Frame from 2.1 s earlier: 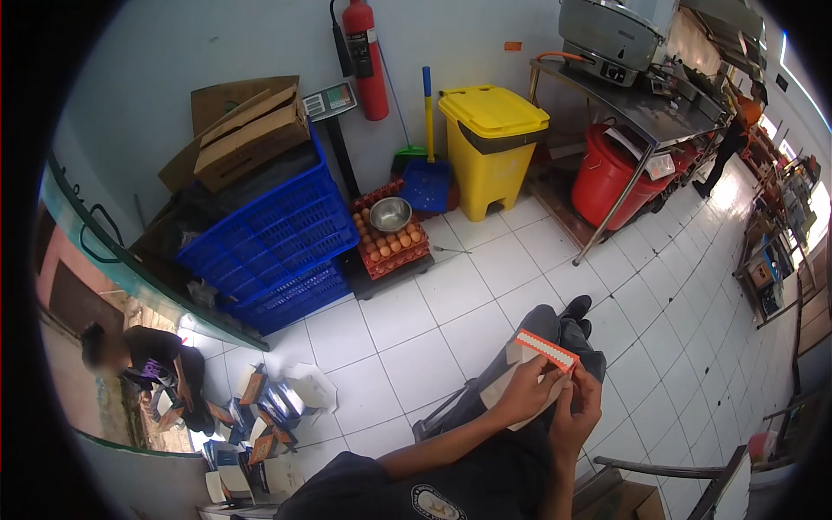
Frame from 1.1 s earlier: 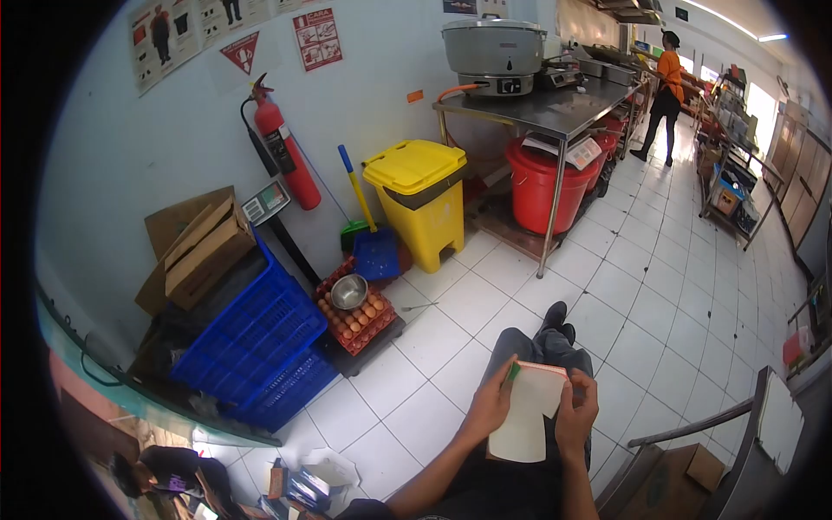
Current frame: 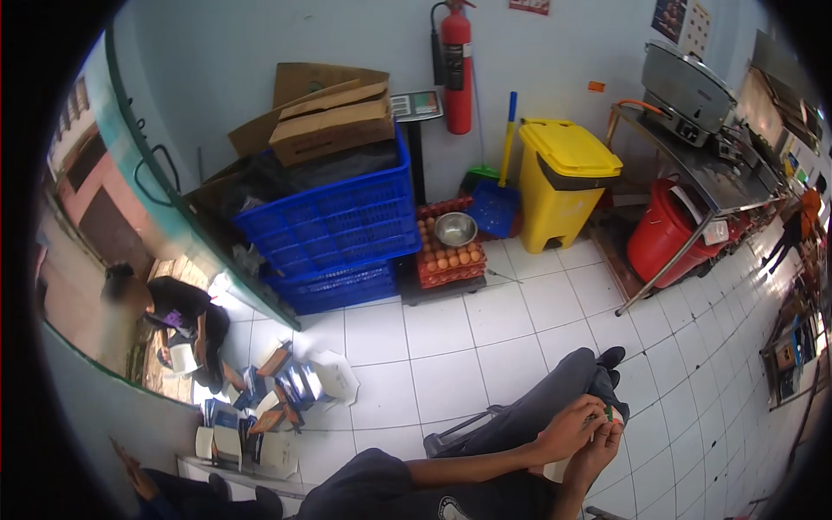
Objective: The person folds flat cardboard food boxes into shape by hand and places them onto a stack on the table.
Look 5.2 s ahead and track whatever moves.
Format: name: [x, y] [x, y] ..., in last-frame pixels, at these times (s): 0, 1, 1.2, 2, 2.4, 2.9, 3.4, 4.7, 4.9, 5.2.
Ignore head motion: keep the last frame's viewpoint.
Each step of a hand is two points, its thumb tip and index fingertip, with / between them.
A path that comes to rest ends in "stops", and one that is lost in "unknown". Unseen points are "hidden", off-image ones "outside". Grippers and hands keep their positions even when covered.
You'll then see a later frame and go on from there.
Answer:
printed cardboard food box: [577, 448] [580, 470] [582, 469] [601, 462] [593, 461] [597, 472] [607, 462] [583, 459] [581, 456] [580, 452]
left hand: [601, 419]/[603, 413] [623, 427]/[620, 425] [630, 426]/[628, 424] [630, 436]/[629, 433] [628, 436]/[625, 432] [635, 441]/[636, 429] [627, 424]/[624, 412] [617, 446]/[599, 449] [613, 443]/[594, 446] [610, 433]/[599, 436]
right hand: [612, 424]/[603, 422] [627, 430]/[628, 429] [634, 431]/[633, 425] [634, 442]/[624, 446] [638, 437]/[624, 443] [639, 436]/[634, 434] [635, 445]/[641, 435] [616, 439]/[601, 430] [614, 436]/[598, 428] [638, 442]/[618, 422]

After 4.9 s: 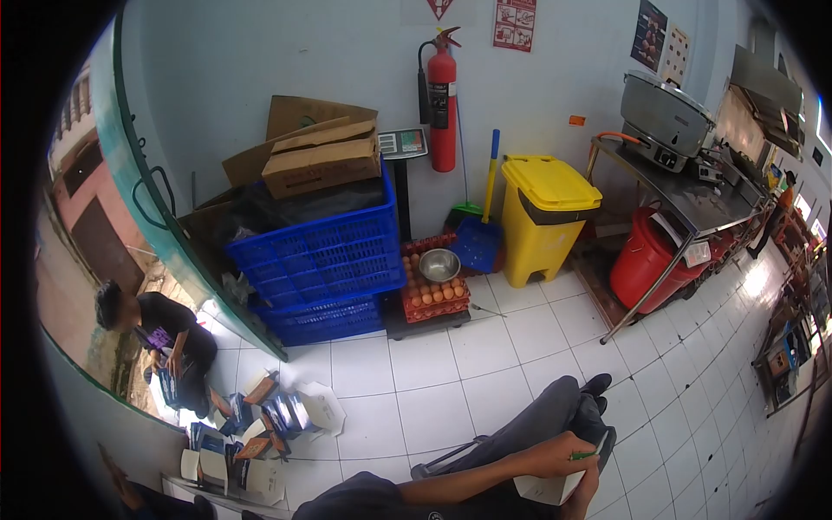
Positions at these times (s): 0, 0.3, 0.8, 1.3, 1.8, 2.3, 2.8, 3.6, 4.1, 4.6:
printed cardboard food box: [566, 476] [562, 473] [506, 504] [670, 489] hidden hidden hidden hidden hidden hidden
left hand: [595, 460]/[577, 465] [592, 451]/[581, 455] [543, 511]/[542, 497] [538, 464]/[553, 438] [526, 465]/[543, 442] [530, 468]/[547, 443] [530, 471]/[548, 445] [529, 468]/[548, 444] [527, 465]/[542, 442] [531, 470]/[549, 445]
right hand: [598, 456]/[582, 449] [623, 459]/[602, 442] [536, 489]/[509, 500] [691, 510]/[685, 517] unknown

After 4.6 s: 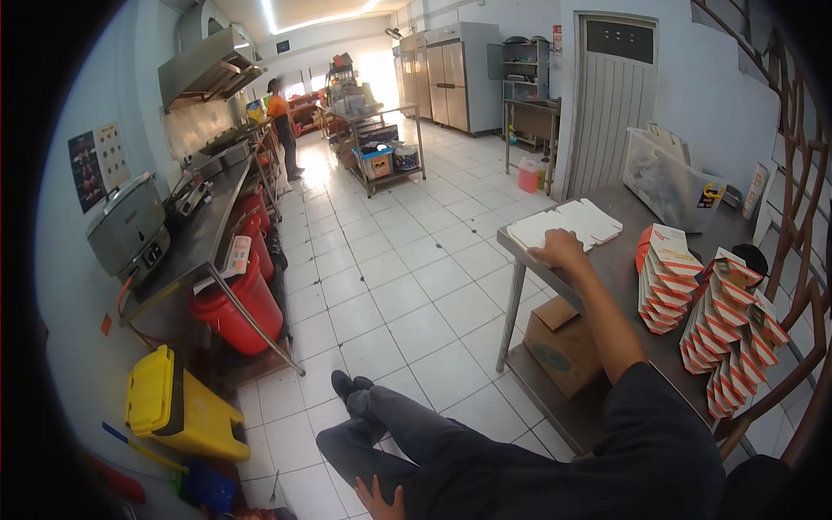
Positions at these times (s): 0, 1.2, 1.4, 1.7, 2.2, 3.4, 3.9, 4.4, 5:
printed cardboard food box: [566, 226] [567, 146] [408, 318] [347, 426] [372, 478] [359, 470] [372, 481] [381, 487] [385, 482]
left hand: [404, 489]/[375, 475] [381, 472]/[364, 464] [329, 448]/[319, 433] [310, 479]/[301, 473] [340, 514]/[333, 505] [349, 501]/[337, 486] [356, 495]/[347, 483] [359, 502]/[356, 497] [364, 496]/[360, 492]
right hand: [532, 254]/[550, 244] [621, 179]/[613, 169] [496, 264]/[480, 263] [406, 377]/[395, 380] [400, 442]/[399, 441] [375, 452]/[373, 449] [388, 470]/[384, 472] [394, 468]/[388, 469] [396, 466]/[388, 464]

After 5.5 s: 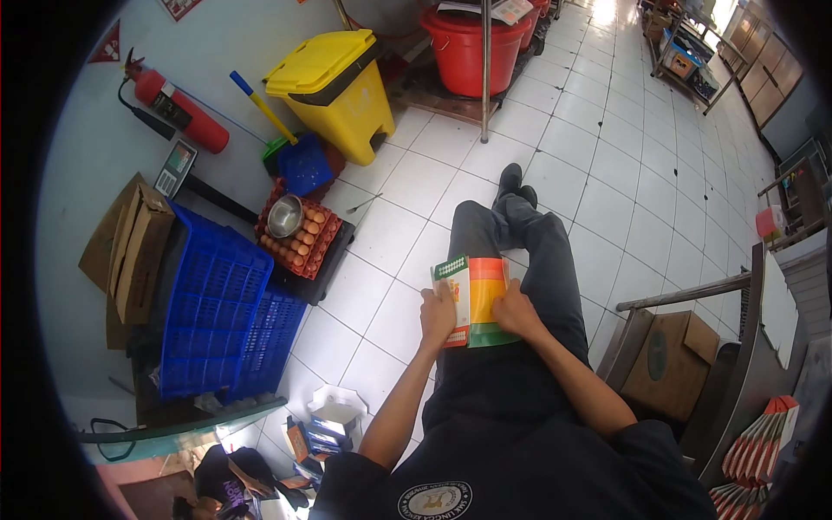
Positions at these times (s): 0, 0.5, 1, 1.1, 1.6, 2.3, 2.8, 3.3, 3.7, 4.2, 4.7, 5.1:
printed cardboard food box: [471, 302] [468, 302] [482, 302] [481, 303] [482, 302] [502, 310] [492, 289] [489, 303] [493, 309] [480, 303] [486, 312] [483, 319]
left hand: [443, 280]/[435, 296] [439, 282]/[433, 297] [437, 287]/[432, 302] [438, 287]/[433, 302] [427, 296]/[435, 302] [447, 285]/[471, 287] [470, 290]/[412, 273] [463, 297]/[403, 258] [470, 311]/[422, 276] [475, 311]/[423, 261] [461, 314]/[456, 306] [472, 309]/[475, 312]
right hand: [499, 299]/[511, 291] [489, 290]/[504, 288] [519, 269]/[502, 279] [507, 275]/[507, 285] [528, 289]/[530, 287] [545, 306]/[531, 291] [550, 308]/[545, 290] [537, 315]/[531, 302] [535, 312]/[526, 304] [504, 315]/[501, 299] [501, 311]/[497, 299] [487, 319]/[484, 313]

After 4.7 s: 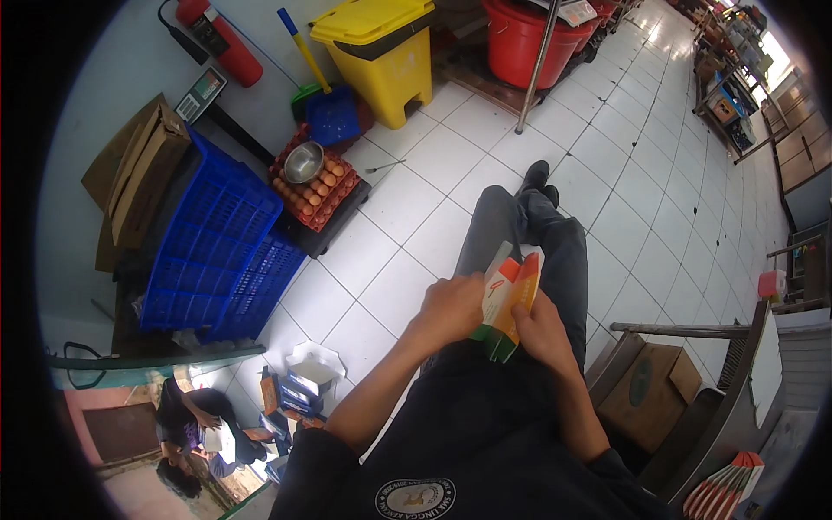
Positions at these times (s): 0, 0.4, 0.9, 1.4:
printed cardboard food box: [503, 302] [501, 309] [564, 251] hidden
left hand: [477, 298]/[472, 289] [492, 296]/[492, 299] [526, 295]/[517, 266] [483, 294]/[480, 281]
right hand: [520, 305]/[516, 292] [507, 310]/[503, 302] [604, 286]/[598, 279] [784, 413]/[805, 398]

